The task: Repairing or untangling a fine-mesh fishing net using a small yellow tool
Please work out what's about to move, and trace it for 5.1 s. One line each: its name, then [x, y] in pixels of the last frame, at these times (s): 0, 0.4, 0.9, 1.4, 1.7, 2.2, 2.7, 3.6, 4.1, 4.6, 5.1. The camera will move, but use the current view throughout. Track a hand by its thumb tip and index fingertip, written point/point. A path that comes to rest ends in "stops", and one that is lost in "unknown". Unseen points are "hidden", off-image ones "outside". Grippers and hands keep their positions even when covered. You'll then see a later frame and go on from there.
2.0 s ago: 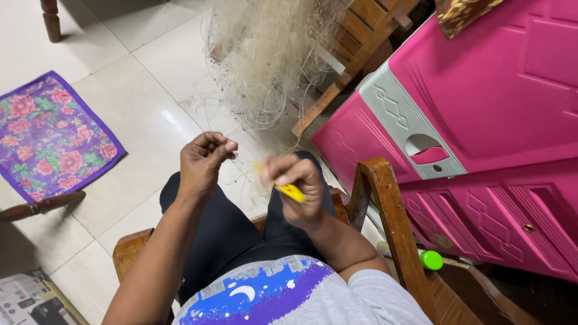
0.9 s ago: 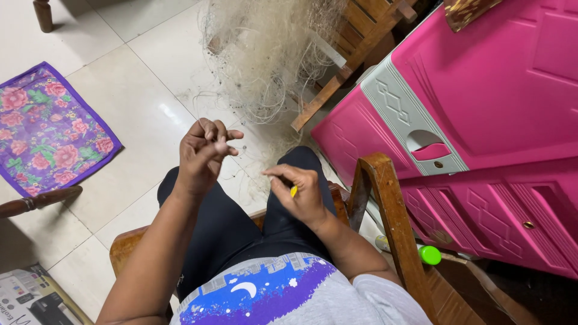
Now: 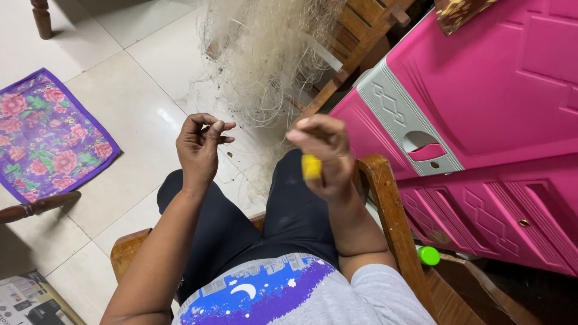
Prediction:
yellow netting needle: [311, 166] [282, 143] [288, 114] [271, 117] [255, 125] [241, 211] [276, 204] [274, 171] [238, 139] [234, 146] [253, 169]
left hand: [218, 122]/[216, 124] [221, 122]/[219, 123] [220, 121]/[219, 122] [223, 124]/[224, 123] [225, 126]/[227, 125] [233, 124]/[233, 123] [225, 121]/[226, 120] [228, 139]/[227, 143] [219, 137]/[223, 140] [231, 135]/[234, 139] [230, 135]/[231, 137]
right hand: [307, 147]/[291, 138] [278, 125]/[269, 129] [299, 110]/[287, 106] [271, 116]/[259, 120] [259, 123]/[252, 121] [239, 211]/[236, 213] [258, 204]/[249, 193] [284, 168]/[251, 163] [242, 134]/[237, 136] [242, 147]/[238, 135] [259, 179]/[254, 179]

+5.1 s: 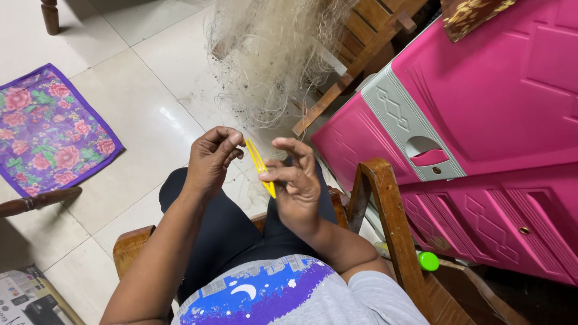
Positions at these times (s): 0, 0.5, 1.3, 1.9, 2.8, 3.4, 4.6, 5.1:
yellow netting needle: [261, 169] [312, 192] [347, 170] [257, 195] [257, 158] [320, 111] [252, 125] [255, 126]
left hand: [236, 136]/[237, 137] [227, 130]/[229, 132] [234, 133]/[237, 135] [239, 141]/[228, 135] [226, 134]/[218, 129] [218, 131]/[211, 128] [233, 146]/[224, 142] [231, 145]/[223, 142]
right hand: [266, 179]/[262, 179] [313, 190]/[306, 185] [319, 168]/[315, 164] [262, 191]/[247, 186] [263, 142]/[259, 137] [322, 116]/[318, 104] [252, 126]/[252, 122] [251, 126]/[253, 121]

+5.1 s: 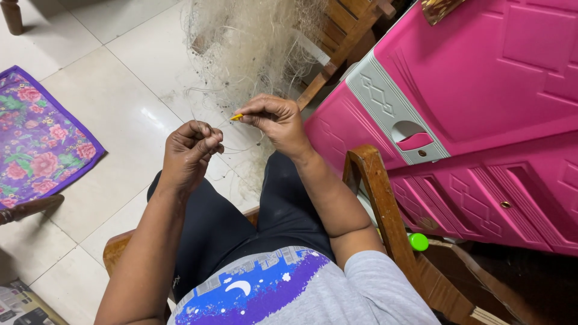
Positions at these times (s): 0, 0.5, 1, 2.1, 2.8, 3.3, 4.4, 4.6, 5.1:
yellow netting needle: [240, 116] [259, 123] [272, 163] [243, 136] [229, 153] [320, 155] [302, 149] [297, 150] [293, 156]
left hand: [217, 138]/[208, 136] [214, 137]/[206, 135] [216, 137]/[207, 133] [225, 141]/[217, 137] [230, 138]/[219, 137] [221, 135]/[211, 133] [216, 135]/[203, 132] [210, 132]/[197, 129] [203, 131]/[190, 127]
right hand: [236, 116]/[237, 111] [266, 120]/[267, 118] [256, 170]/[253, 146] [243, 133]/[240, 132] [237, 149]/[237, 144] [326, 153]/[331, 152] [286, 146]/[280, 141] [284, 149]/[277, 143] [283, 157]/[276, 153]

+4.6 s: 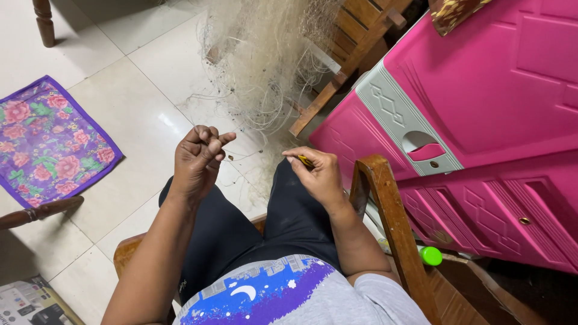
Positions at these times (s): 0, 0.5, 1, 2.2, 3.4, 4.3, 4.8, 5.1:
yellow netting needle: [304, 160] [300, 165] [264, 208] [252, 133] [302, 170] [247, 144] [239, 154] [278, 181]
left hand: [220, 141]/[207, 138] [213, 140]/[201, 136] [246, 145]/[234, 148] [230, 132]/[233, 132] [239, 149]/[240, 147] [233, 147]/[233, 142] [239, 144]/[238, 140] [227, 139]/[225, 134]
right hand: [291, 158]/[285, 152] [290, 167]/[283, 163] [246, 199]/[238, 196] [230, 142]/[225, 133] [280, 164]/[275, 160] [247, 144]/[245, 141] [240, 152]/[243, 145] [280, 192]/[286, 191]

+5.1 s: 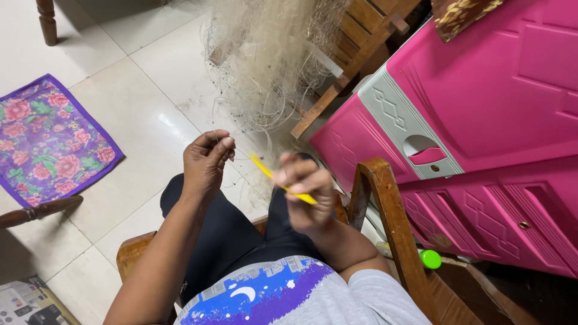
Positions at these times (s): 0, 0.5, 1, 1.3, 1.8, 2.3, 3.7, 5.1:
yellow netting needle: [283, 181] [292, 162] [287, 187] [257, 183] [267, 173] [280, 162] [244, 138] [251, 177]
left hand: [231, 140]/[228, 135] [230, 143]/[234, 130] [236, 142]/[236, 144] [239, 147]/[229, 144] [236, 144]/[227, 140] [228, 145]/[222, 142] [232, 149]/[227, 146] [243, 160]/[235, 151]
right hand: [285, 192]/[291, 191] [281, 163]/[277, 158] [270, 186]/[264, 182] [262, 184]/[242, 176] [263, 152]/[256, 144] [281, 138]/[274, 134] [241, 138]/[241, 133] [254, 177]/[238, 172]

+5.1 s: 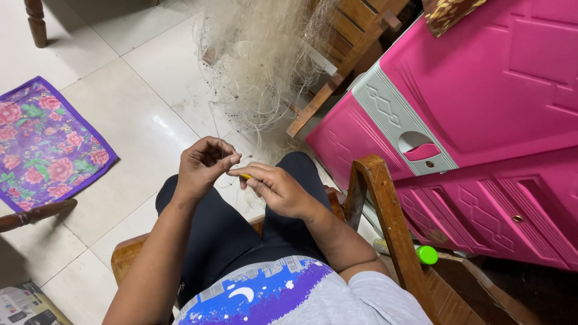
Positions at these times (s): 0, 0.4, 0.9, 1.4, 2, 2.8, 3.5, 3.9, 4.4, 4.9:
yellow netting needle: [246, 176] [243, 142] [236, 153] [284, 183] [281, 164] [282, 142] [256, 127] [228, 149] [272, 164] [262, 173]
left hand: [238, 159]/[230, 150] [232, 150]/[226, 146] [232, 146]/[227, 143] [229, 142]/[222, 140] [214, 139]/[206, 138] [218, 134]/[218, 134] [216, 129]/[219, 129] [225, 131]/[226, 132] [216, 127]/[219, 126] [249, 156]/[243, 148]
right hand: [249, 176]/[232, 171] [243, 144]/[241, 139] [234, 152]/[235, 143] [235, 195]/[235, 191] [271, 164]/[265, 159] [261, 146]/[249, 131] [241, 132]/[243, 126] [216, 162]/[216, 160] [257, 167]/[262, 148] [246, 174]/[240, 170]

